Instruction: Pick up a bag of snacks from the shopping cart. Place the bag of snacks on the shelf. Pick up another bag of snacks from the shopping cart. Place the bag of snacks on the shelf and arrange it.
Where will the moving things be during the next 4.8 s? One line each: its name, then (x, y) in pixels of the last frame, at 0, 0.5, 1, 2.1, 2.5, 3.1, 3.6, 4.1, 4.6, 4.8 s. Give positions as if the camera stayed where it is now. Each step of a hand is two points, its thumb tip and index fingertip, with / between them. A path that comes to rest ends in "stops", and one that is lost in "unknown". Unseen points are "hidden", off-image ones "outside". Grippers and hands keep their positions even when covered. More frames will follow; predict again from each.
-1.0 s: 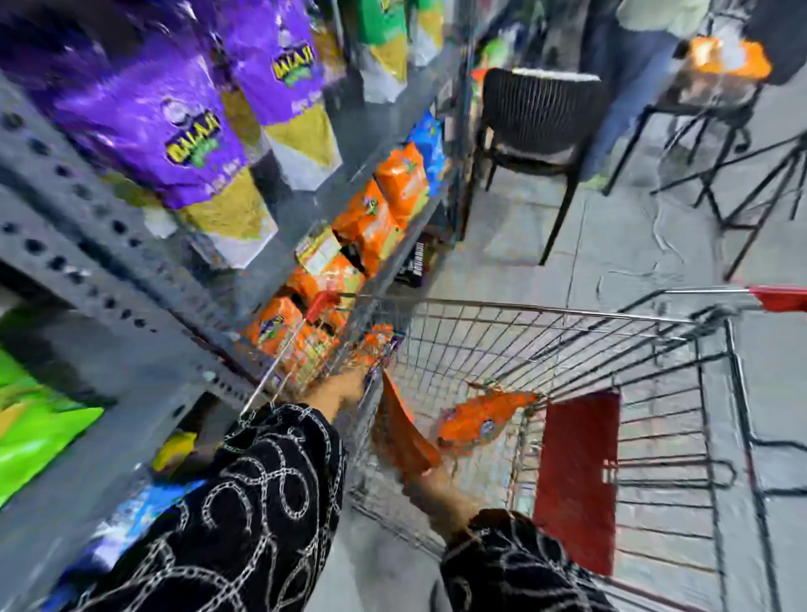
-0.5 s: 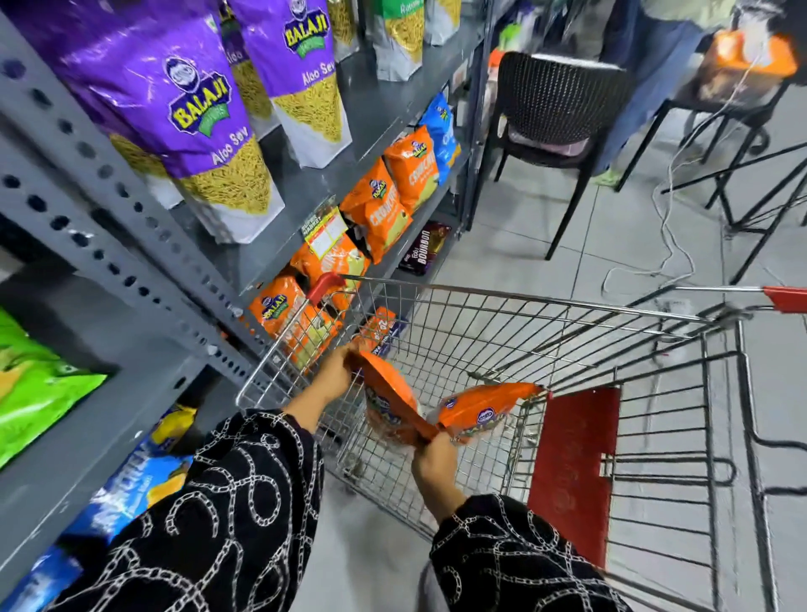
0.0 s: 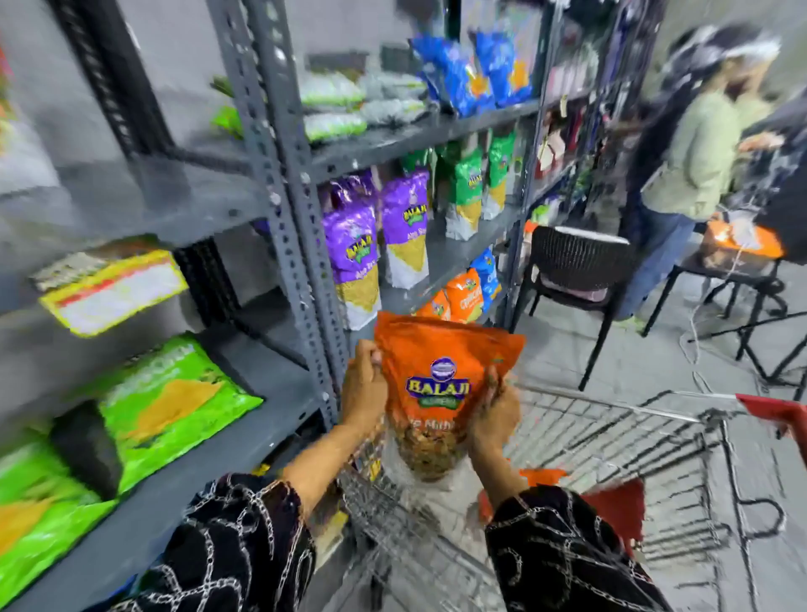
orange Balaji Tikha Mitha Mix snack bag: (436, 394) outside outside hidden hidden hidden hidden hidden outside outside
orange Balaji Tikha Mitha Mix snack bag: (523, 483) (523, 483) (523, 483) (523, 483) (523, 483) (515, 484) (506, 438) (414, 295) (99, 22) outside
left hand: (376, 353)/(383, 357) outside unknown
right hand: (498, 368)/(484, 375) outside outside (450, 243)/(442, 255) (542, 431)/(546, 424) (563, 477)/(556, 463) (551, 407)/(548, 412) (494, 204)/(496, 227) outside outside

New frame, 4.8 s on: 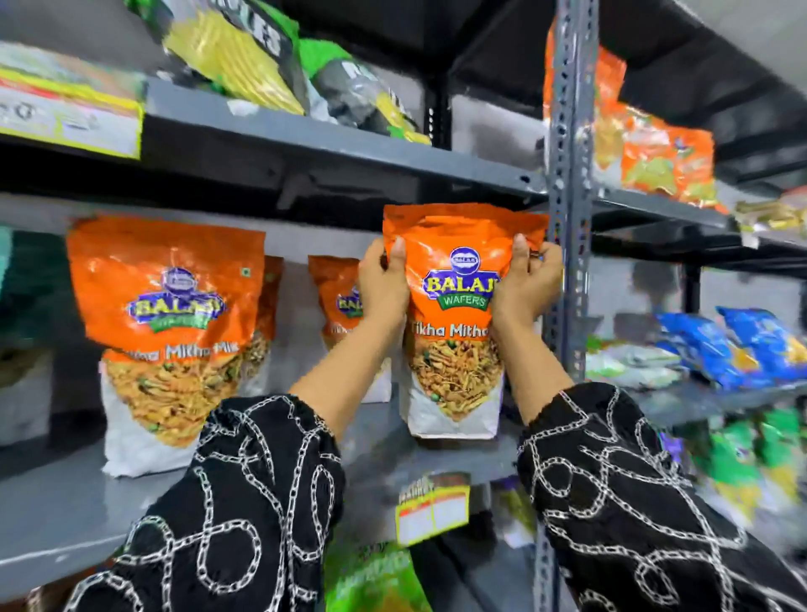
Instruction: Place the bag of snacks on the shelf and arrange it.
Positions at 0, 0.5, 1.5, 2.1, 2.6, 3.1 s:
orange Balaji Tikha Mitha Mix snack bag: (168, 343) (168, 343) (210, 340) (210, 342) (215, 340) (219, 340)
orange Balaji Tikha Mitha Mix snack bag: (456, 321) (421, 338) stops
left hand: (401, 238)/(408, 253) (375, 272)/(378, 282) (208, 460)/(163, 426) (194, 465)/(160, 435) (210, 445)/(150, 405) (373, 378)/(377, 383)
right hand: (523, 235)/(527, 250) (471, 273)/(470, 283) (201, 439)/(246, 407) (198, 450)/(255, 402) (222, 447)/(284, 388) (426, 404)/(433, 396)

